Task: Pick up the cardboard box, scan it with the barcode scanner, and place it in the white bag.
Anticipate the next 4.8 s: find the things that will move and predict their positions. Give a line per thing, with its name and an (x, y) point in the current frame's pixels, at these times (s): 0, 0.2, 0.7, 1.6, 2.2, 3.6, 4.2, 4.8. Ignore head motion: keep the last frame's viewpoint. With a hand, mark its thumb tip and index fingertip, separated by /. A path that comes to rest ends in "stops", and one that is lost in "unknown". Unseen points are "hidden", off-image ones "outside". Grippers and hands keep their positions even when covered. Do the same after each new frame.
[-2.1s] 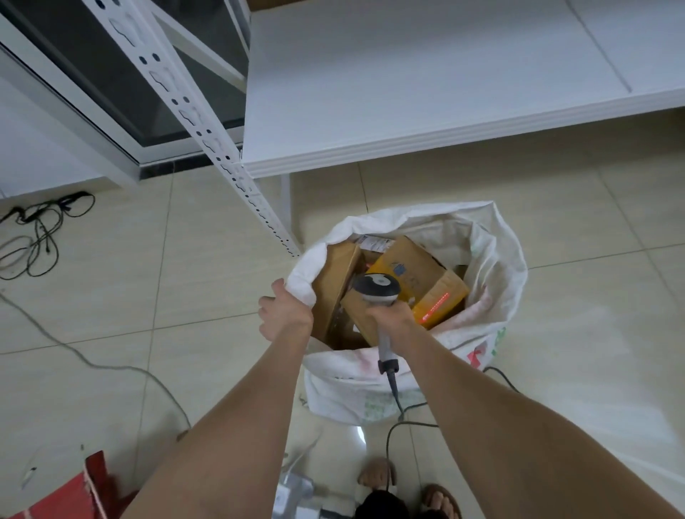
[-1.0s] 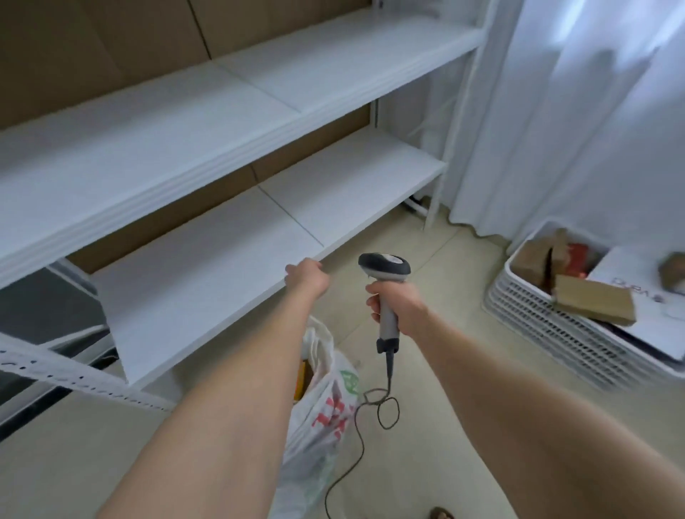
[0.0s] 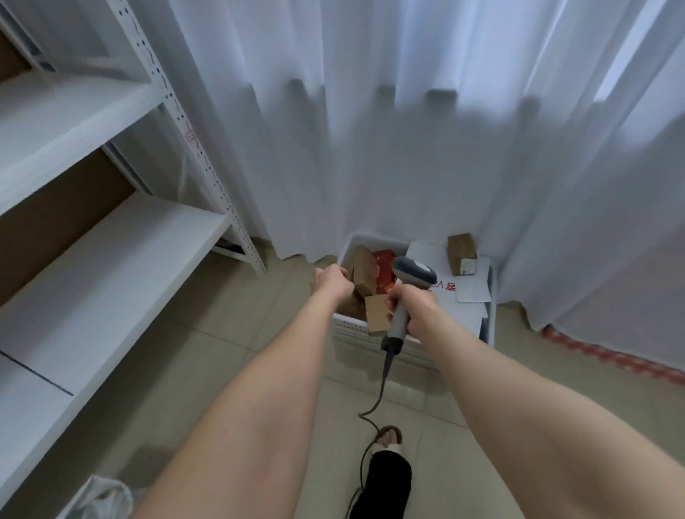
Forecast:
gray barcode scanner: (406, 294) (424, 279) (431, 287) (440, 214) (421, 132) (381, 105) (358, 99) (322, 108)
wide flat cardboard box: (380, 314) (380, 314) (399, 304) (395, 231) (355, 137) (308, 129) (300, 140) (269, 148)
left hand: (345, 286)/(344, 274) (365, 274)/(364, 266) (381, 296)/(375, 298) (366, 203)/(350, 223) (313, 137)/(297, 134) (287, 118)/(271, 118) (269, 128)/(263, 127) (235, 140)/(228, 139)
right hand: (386, 297)/(391, 296) (409, 279)/(412, 278) (422, 288)/(425, 288) (424, 204)/(433, 213) (401, 115)/(406, 129) (367, 110)/(366, 112) (342, 105)/(340, 105) (304, 115)/(304, 117)

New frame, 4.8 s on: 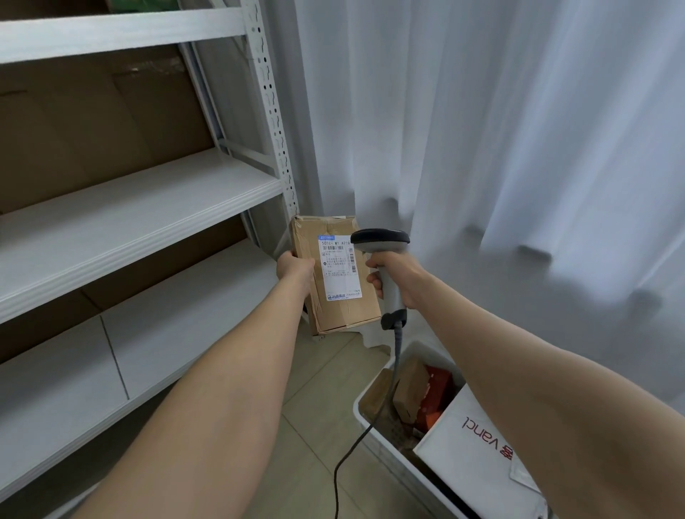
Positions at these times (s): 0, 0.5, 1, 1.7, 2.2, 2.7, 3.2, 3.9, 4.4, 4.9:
gray barcode scanner: (385, 265) (327, 313) (189, 433) outside outside outside outside outside outside outside
wide flat cardboard box: (336, 273) (260, 304) (74, 462) outside outside outside outside outside stops
left hand: (309, 262)/(306, 257) (216, 293)/(225, 298) (50, 500)/(53, 477) outside outside outside outside outside outside outside
right hand: (366, 269)/(367, 268) (303, 318)/(315, 316) (146, 447)/(175, 428) outside outside outside outside outside outside outside

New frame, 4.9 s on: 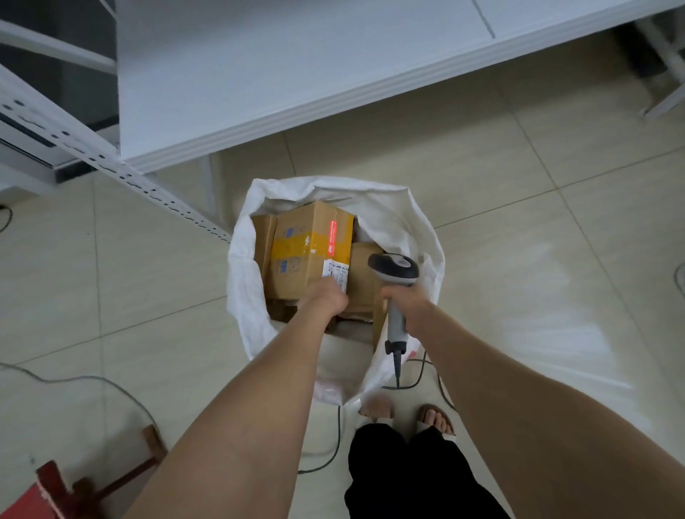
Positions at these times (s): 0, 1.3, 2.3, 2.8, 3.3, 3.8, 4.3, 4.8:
gray barcode scanner: (394, 292) hidden outside outside outside hidden hidden hidden

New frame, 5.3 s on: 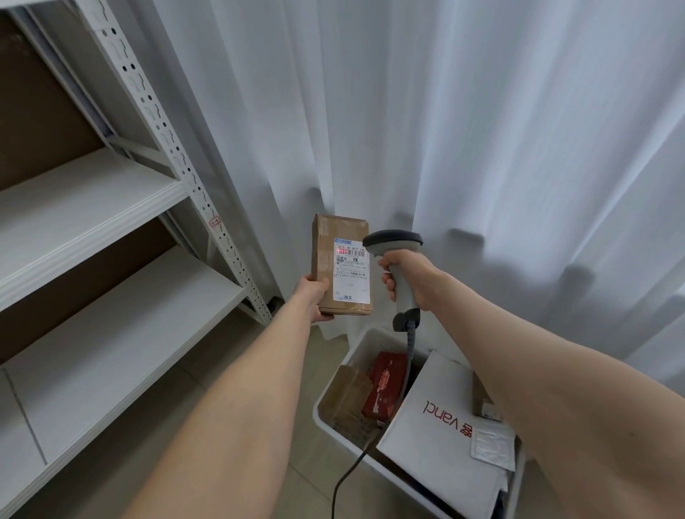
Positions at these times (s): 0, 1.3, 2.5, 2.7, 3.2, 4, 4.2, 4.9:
gray barcode scanner: (397, 268) (361, 279) outside outside outside outside outside outside
narrow flat cardboard box: (342, 264) (299, 268) outside outside outside outside outside outside
left hand: (329, 282)/(322, 278) (279, 283)/(284, 287) outside outside outside outside outside outside
right hand: (380, 267)/(384, 268) (337, 280)/(345, 280) outside outside outside outside outside outside

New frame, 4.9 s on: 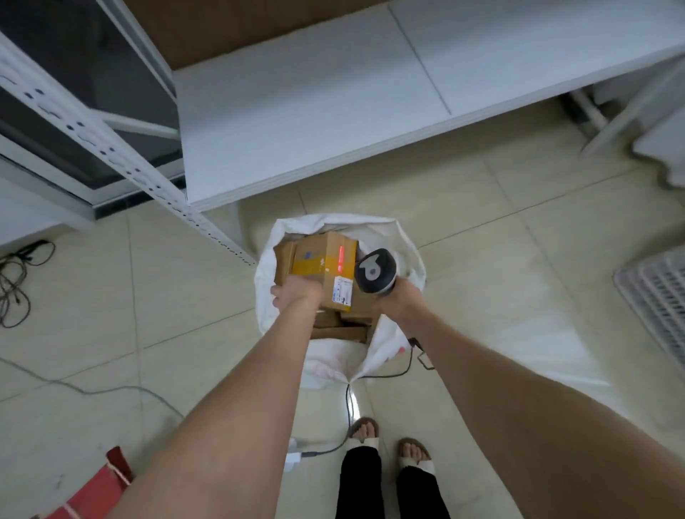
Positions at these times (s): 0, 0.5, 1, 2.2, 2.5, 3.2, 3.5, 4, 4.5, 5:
gray barcode scanner: (381, 278) (678, 218) outside outside outside outside outside outside outside hidden
left hand: (309, 285)/(300, 285) (515, 164)/(517, 158) outside outside outside outside outside outside outside outside
right hand: (373, 298)/(375, 292) (621, 237)/(651, 230) outside outside outside outside outside outside outside unknown

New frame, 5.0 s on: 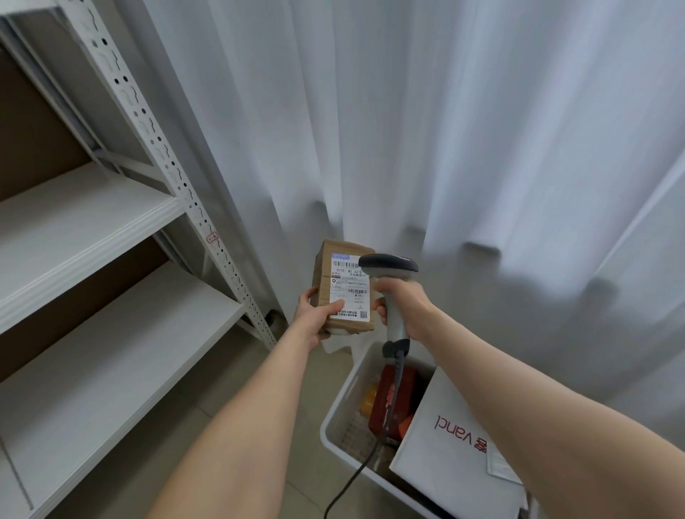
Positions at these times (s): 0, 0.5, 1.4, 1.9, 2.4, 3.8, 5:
gray barcode scanner: (391, 290) (397, 286) (364, 307) (255, 421) outside outside outside
small thick cardboard box: (344, 287) (345, 289) (307, 311) (188, 441) outside outside outside
left hand: (345, 305)/(320, 289) (345, 309)/(320, 291) (303, 315)/(289, 323) (176, 451)/(183, 447) outside outside outside
right hand: (375, 290)/(373, 290) (380, 286)/(381, 287) (343, 310)/(347, 307) (227, 440)/(237, 429) outside outside outside

